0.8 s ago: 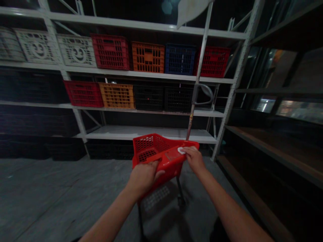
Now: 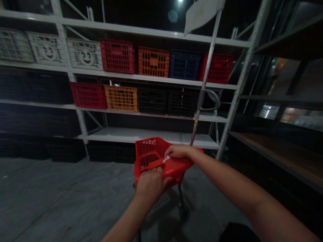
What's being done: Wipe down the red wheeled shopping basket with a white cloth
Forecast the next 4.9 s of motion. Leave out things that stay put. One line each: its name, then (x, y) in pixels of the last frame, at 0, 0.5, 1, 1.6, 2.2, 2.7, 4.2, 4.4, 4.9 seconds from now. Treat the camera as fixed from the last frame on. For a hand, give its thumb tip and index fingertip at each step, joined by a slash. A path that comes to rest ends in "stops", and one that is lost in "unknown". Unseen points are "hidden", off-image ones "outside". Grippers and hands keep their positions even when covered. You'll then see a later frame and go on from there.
red wheeled shopping basket: (160, 165) (161, 165) (163, 166) (165, 169) (164, 168) (165, 167) (167, 164) (167, 166) (166, 168)
white cloth: (167, 158) (178, 152) (181, 155) (183, 165) (187, 162) (181, 159) (165, 159) (168, 163) (177, 169)
left hand: (169, 177)/(160, 172) (161, 176)/(153, 170) (160, 174)/(152, 168) (158, 173)/(150, 168) (149, 171)/(144, 160) (147, 170)/(143, 158) (161, 165)/(163, 155) (156, 165)/(158, 154) (152, 166)/(157, 156)
right hand: (171, 157)/(166, 161) (184, 151)/(180, 154) (181, 154)/(178, 154) (184, 170)/(179, 170) (191, 165)/(184, 162) (181, 159)/(178, 162) (164, 155)/(163, 159) (170, 164)/(166, 164) (182, 174)/(175, 171)

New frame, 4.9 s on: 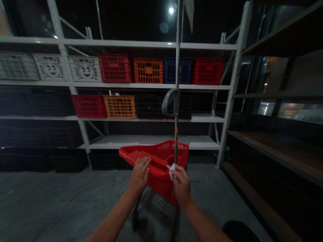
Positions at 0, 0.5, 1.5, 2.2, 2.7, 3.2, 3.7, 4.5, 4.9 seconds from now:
red wheeled shopping basket: (161, 170) (162, 167) (160, 166) (162, 175) (164, 178) (165, 180) (164, 179) stops
white cloth: (172, 170) (167, 169) (165, 167) (175, 172) (159, 182) (156, 165) (141, 169) (143, 158) (141, 165)
left hand: (149, 169)/(152, 159) (148, 170)/(152, 159) (160, 167)/(155, 172) (148, 177)/(143, 183) (143, 180)/(139, 185) (134, 176)/(136, 177) (131, 179)/(129, 183) (133, 179)/(130, 183) (131, 181)/(129, 185)
right hand: (176, 175)/(170, 173) (172, 178)/(165, 174) (168, 169)/(164, 163) (179, 169)/(176, 170) (158, 182)/(154, 176) (156, 165)/(156, 160) (140, 167)/(141, 169) (144, 160)/(143, 161) (142, 164)/(141, 165)

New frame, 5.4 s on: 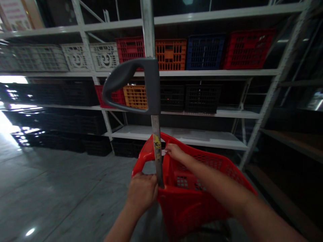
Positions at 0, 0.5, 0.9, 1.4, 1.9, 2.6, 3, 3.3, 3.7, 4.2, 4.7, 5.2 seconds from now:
red wheeled shopping basket: (194, 188) (198, 184) (198, 184) (194, 183) (188, 178) (183, 176) (187, 178) (195, 183) (195, 185) (194, 185) (197, 187) (197, 187)
white cloth: (164, 152) (175, 179) (168, 177) (213, 186) (214, 189) (220, 197) (203, 187) (241, 191) (183, 181) (223, 188) (211, 230) outside
left hand: (157, 181)/(156, 184) (156, 168)/(153, 170) (156, 166)/(152, 167) (148, 164)/(149, 159) (184, 181)/(183, 178) (177, 178)/(176, 175) (186, 183)/(185, 180) (151, 170)/(150, 162) (152, 171)/(150, 173) (151, 170)/(149, 172) (190, 236)/(179, 209) outside
right hand: (167, 152)/(165, 154) (184, 185)/(177, 184) (176, 183)/(167, 179) (221, 195)/(212, 187) (225, 199)/(215, 191) (230, 206)/(221, 198) (214, 196)/(205, 188) (249, 198)/(242, 189) (189, 188)/(182, 181) (233, 197)/(224, 188) (216, 238)/(213, 234) (221, 208)/(225, 209)

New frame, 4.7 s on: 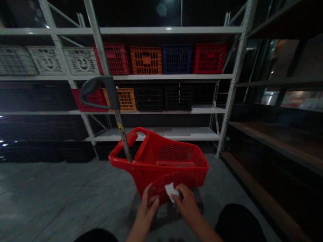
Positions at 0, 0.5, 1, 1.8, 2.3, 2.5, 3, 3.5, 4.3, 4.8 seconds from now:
white cloth: (172, 192) (169, 224) (174, 233) (158, 198) (161, 200) (158, 200) (155, 205) (156, 202) (143, 163) (137, 162)
left hand: (154, 195)/(150, 183) (175, 219)/(173, 213) (171, 216)/(177, 222) (159, 191)/(160, 183) (150, 189)/(151, 194) (151, 189)/(151, 194) (145, 190)/(143, 195) (157, 201)/(153, 202) (130, 155)/(127, 159) (129, 151)/(126, 155)
right hand: (174, 196)/(173, 194) (174, 172)/(176, 172) (168, 144)/(168, 145) (163, 191)/(163, 182) (179, 202)/(177, 194) (176, 193)/(175, 182) (174, 190)/(171, 186) (155, 213)/(152, 198) (146, 167)/(140, 165) (141, 162)/(137, 162)

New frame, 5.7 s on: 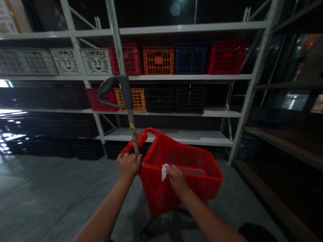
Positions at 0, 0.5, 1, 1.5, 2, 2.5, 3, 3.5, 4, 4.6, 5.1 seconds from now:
red wheeled shopping basket: (175, 171) (173, 173) (170, 171) (168, 169) (162, 165) (161, 164) (159, 164) (160, 164) (159, 164) (158, 167) (163, 167)
white cloth: (165, 171) (171, 172) (155, 167) (208, 178) (176, 174) (181, 180) (197, 188) (198, 185) (195, 183) (197, 177) (197, 182)
left hand: (141, 156)/(137, 161) (140, 155)/(136, 158) (140, 154)/(136, 158) (135, 153)/(130, 148) (170, 169)/(168, 170) (167, 172)/(165, 171) (164, 173)/(162, 171) (190, 182)/(188, 185) (185, 183)/(185, 188) (181, 190)/(180, 196) (180, 192)/(179, 198)
right hand: (168, 173)/(161, 172) (178, 174)/(171, 172) (160, 169)/(153, 165) (211, 182)/(205, 178) (179, 177)/(175, 174) (184, 181)/(180, 180) (203, 190)/(197, 187) (199, 186)/(197, 184) (197, 183)/(193, 181) (199, 178)/(195, 177) (198, 183)/(195, 182)

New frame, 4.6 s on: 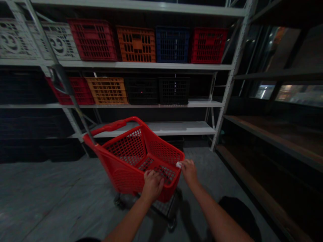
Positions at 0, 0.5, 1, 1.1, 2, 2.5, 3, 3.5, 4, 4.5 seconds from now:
red wheeled shopping basket: (141, 160) (145, 159) (148, 157) (149, 157) (145, 158) (147, 159) (148, 159) (147, 162) stops
white cloth: (179, 165) (179, 168) (168, 183) (168, 182) (176, 169) (176, 171) (172, 167) (167, 160) (165, 162) (155, 183)
left hand: (163, 178)/(163, 183) (162, 180)/(162, 185) (157, 181)/(156, 187) (155, 182)/(155, 188) (169, 183)/(164, 187) (163, 186)/(158, 190) (159, 186)/(153, 191) (151, 190)/(145, 195) (145, 198)/(139, 202) (135, 193)/(130, 200)
right hand: (181, 165)/(178, 165) (180, 170)/(177, 169) (172, 187)/(168, 184) (174, 185)/(170, 183) (180, 169)/(175, 168) (179, 172)/(175, 172) (174, 168)/(170, 167) (169, 162)/(164, 161) (168, 165)/(165, 163) (162, 184)/(155, 183)

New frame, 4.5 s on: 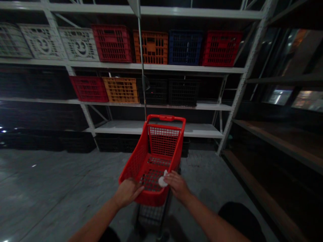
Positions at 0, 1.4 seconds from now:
white cloth: (164, 179) (169, 165)
left hand: (144, 186)/(139, 193) (156, 190)/(151, 190)
right hand: (170, 182)/(163, 179) (172, 166)/(168, 163)

